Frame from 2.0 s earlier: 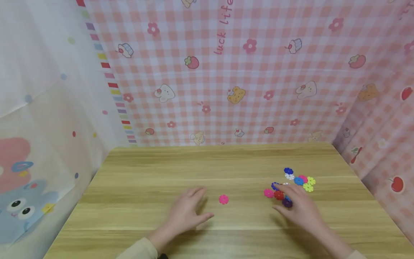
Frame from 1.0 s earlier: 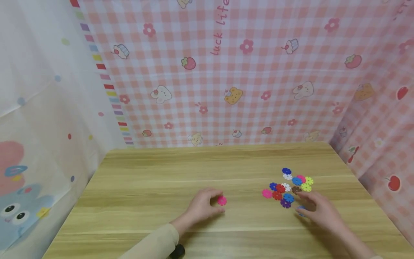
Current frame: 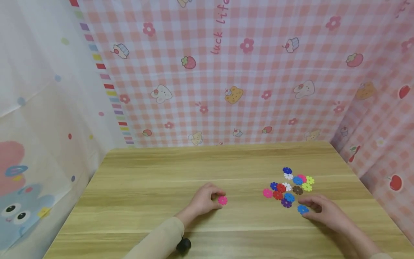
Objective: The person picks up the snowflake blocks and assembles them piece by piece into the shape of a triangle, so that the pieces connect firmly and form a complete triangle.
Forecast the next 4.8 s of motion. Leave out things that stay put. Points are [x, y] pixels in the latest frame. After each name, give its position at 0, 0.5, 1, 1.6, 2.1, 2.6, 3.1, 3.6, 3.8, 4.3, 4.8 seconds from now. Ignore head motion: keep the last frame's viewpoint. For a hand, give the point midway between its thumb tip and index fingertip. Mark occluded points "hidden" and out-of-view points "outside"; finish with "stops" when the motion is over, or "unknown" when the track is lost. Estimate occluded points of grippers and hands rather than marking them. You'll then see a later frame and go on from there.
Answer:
pink snowflake block: [223, 201] [222, 202] [221, 202] [221, 200] [219, 195] [226, 193] [225, 189] [225, 189] [225, 189] [226, 187] [223, 188]
light blue snowflake block: [303, 209] [304, 208] [305, 205] [304, 203] [277, 191] [247, 189] [235, 189] [234, 188] [233, 187] stops
left hand: [222, 197] [221, 199] [220, 199] [222, 198] [219, 191] [224, 187] [224, 184] [224, 183] [224, 182] [225, 180] [228, 184]
right hand: [294, 205] [295, 204] [297, 200] [298, 197] [273, 187] [244, 186] [235, 185] [233, 185] [233, 185] [233, 183] [232, 181]

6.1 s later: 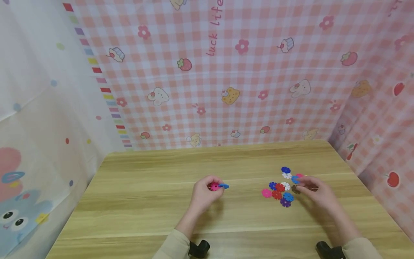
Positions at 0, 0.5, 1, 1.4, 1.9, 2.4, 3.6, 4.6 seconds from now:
yellow snowflake block: [305, 186] [305, 186] [305, 186] [306, 187] [306, 188] [309, 189] [266, 190] [236, 192]
right hand: [292, 182] [302, 184] [301, 184] [301, 185] [302, 186] [304, 187] [264, 185] [236, 186]

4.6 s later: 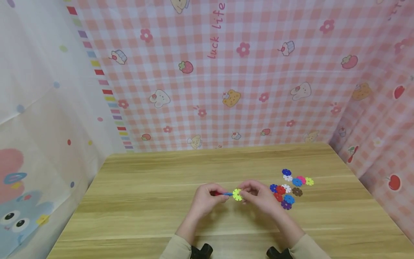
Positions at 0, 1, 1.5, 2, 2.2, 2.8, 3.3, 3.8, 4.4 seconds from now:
yellow snowflake block: [237, 194] [235, 195] [235, 192] [234, 192] [233, 193] [229, 195] [230, 197] stops
right hand: [237, 188] [235, 189] [235, 186] [235, 186] [239, 186] [271, 184] [298, 183] [306, 180] [301, 179]

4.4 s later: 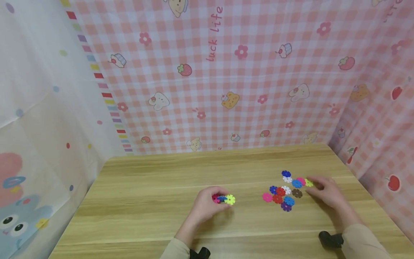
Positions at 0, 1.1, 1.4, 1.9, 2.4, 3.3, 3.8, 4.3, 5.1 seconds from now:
yellow snowflake block: [309, 183] [315, 191] [311, 192] [279, 193] [251, 197] [239, 197] [239, 196] [242, 195] [236, 198]
right hand: [301, 181] [309, 187] [305, 188] [274, 188] [248, 191] [239, 193] [240, 191] [242, 190] [246, 192]

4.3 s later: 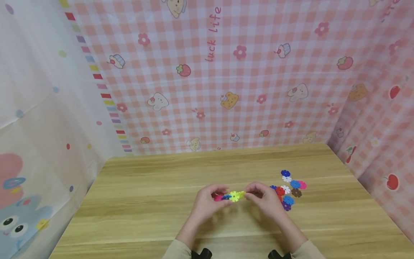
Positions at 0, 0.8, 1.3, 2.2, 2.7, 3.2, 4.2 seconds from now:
yellow snowflake block: [234, 196] [230, 205] stops
yellow snowflake block: [241, 194] [235, 198] stops
pink snowflake block: [302, 185] [302, 185] [302, 185] [302, 185] [303, 185] [308, 187] [290, 192]
right hand: [241, 190] [245, 192] [279, 185] [297, 181] [296, 182] [301, 185] [286, 186]

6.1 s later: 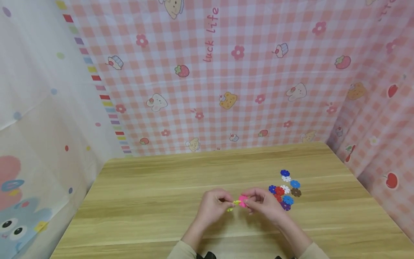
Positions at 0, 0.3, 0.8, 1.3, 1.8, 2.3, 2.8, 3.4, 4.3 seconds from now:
pink snowflake block: hidden hidden [219, 187] [227, 171] [228, 170] [228, 169] [228, 168] [228, 170] [229, 172]
light blue snowflake block: hidden hidden [225, 188] [230, 177] [230, 176] [229, 175] [230, 175] [229, 176] [229, 179]
yellow snowflake block: [230, 209] [230, 209] [232, 192] [234, 184] [231, 183] [230, 182] [231, 183] [230, 184] [229, 186]
yellow snowflake block: [236, 203] [237, 204] [239, 196] [238, 190] [233, 191] [232, 190] [232, 190] [231, 192] [230, 194]
pink snowflake block: [243, 201] [244, 206] [246, 201] [241, 198] [235, 198] [233, 198] [232, 198] [231, 199] [230, 201]
left hand: [233, 200] [232, 200] [224, 185] [231, 192] [234, 194] [232, 195] [231, 196] [230, 196] [228, 199]
right hand: [241, 195] [241, 199] [242, 194] [239, 191] [235, 191] [235, 191] [247, 188] [284, 188] [290, 190]

